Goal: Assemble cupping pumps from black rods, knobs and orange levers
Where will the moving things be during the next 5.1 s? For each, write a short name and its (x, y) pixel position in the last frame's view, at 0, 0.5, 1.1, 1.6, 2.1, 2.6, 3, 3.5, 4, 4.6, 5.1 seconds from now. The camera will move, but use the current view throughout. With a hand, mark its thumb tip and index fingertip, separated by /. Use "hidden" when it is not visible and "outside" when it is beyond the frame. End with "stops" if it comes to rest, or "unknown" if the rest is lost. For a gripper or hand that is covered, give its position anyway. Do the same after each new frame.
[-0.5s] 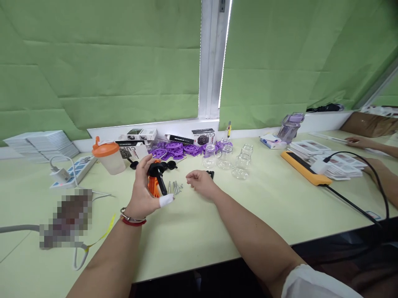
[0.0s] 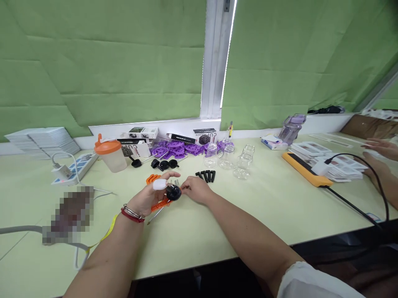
black pump assembly with orange lever: (172, 193) (174, 200) stops
left hand: (170, 181)/(180, 174) (176, 183)/(187, 186) (175, 182)/(187, 186) (178, 184)/(185, 187) stops
right hand: (182, 191)/(180, 190) (181, 191)/(182, 192) (186, 187)/(185, 184) (180, 191)/(179, 188) (178, 198)/(178, 193) (177, 199)/(179, 193) (178, 199)/(179, 193) (178, 199)/(179, 193) (177, 201)/(178, 194) stops

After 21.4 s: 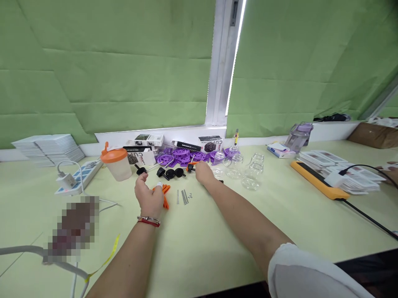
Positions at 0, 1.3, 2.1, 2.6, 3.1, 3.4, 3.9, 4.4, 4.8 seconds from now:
black knob with metal rod: (180, 172) (143, 185) (168, 191) (178, 197) (182, 203) (175, 194) (167, 189) stops
orange lever: hidden hidden (203, 177) (194, 189) (192, 197) (186, 187) (176, 180) stops
right hand: (198, 172)/(195, 170) (166, 209)/(170, 209) (208, 189)/(213, 191) (205, 200)/(209, 204) (204, 207)/(207, 207) (199, 201)/(197, 202) (190, 204)/(190, 204) (189, 202)/(189, 203) (193, 200)/(192, 201)

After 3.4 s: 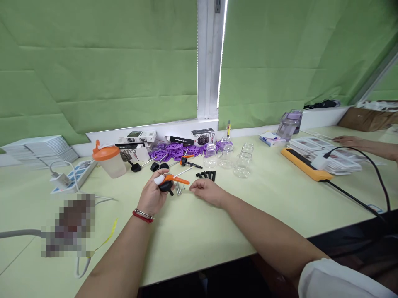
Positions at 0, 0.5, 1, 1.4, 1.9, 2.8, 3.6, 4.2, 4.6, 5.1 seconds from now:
black knob with metal rod: (166, 185) (160, 181) (161, 181) (160, 181) (169, 185) (190, 199) (179, 190) (176, 187) (176, 188) (172, 186)
orange lever: (177, 179) (168, 173) (167, 173) (166, 172) (176, 176) (194, 192) (178, 183) (184, 174) (179, 172) (171, 171)
thin metal spring: hidden hidden (179, 190) (184, 188) (190, 174) (187, 182) hidden hidden hidden hidden
left hand: (166, 176)/(168, 172) (156, 174)/(157, 171) (156, 173)/(157, 171) (154, 173)/(157, 171) (165, 174)/(171, 173) (190, 185)/(193, 187) (175, 176)/(181, 176) (177, 178)/(181, 181) (180, 179)/(179, 183) (174, 176)/(172, 180)
right hand: (191, 191)/(190, 192) (183, 194)/(183, 195) (182, 194)/(183, 194) (186, 191)/(185, 192) (195, 175)/(195, 174) (186, 181)/(187, 180) (185, 185)/(181, 185) (187, 192)/(184, 196) (199, 175)/(200, 179) (198, 181)/(199, 182)

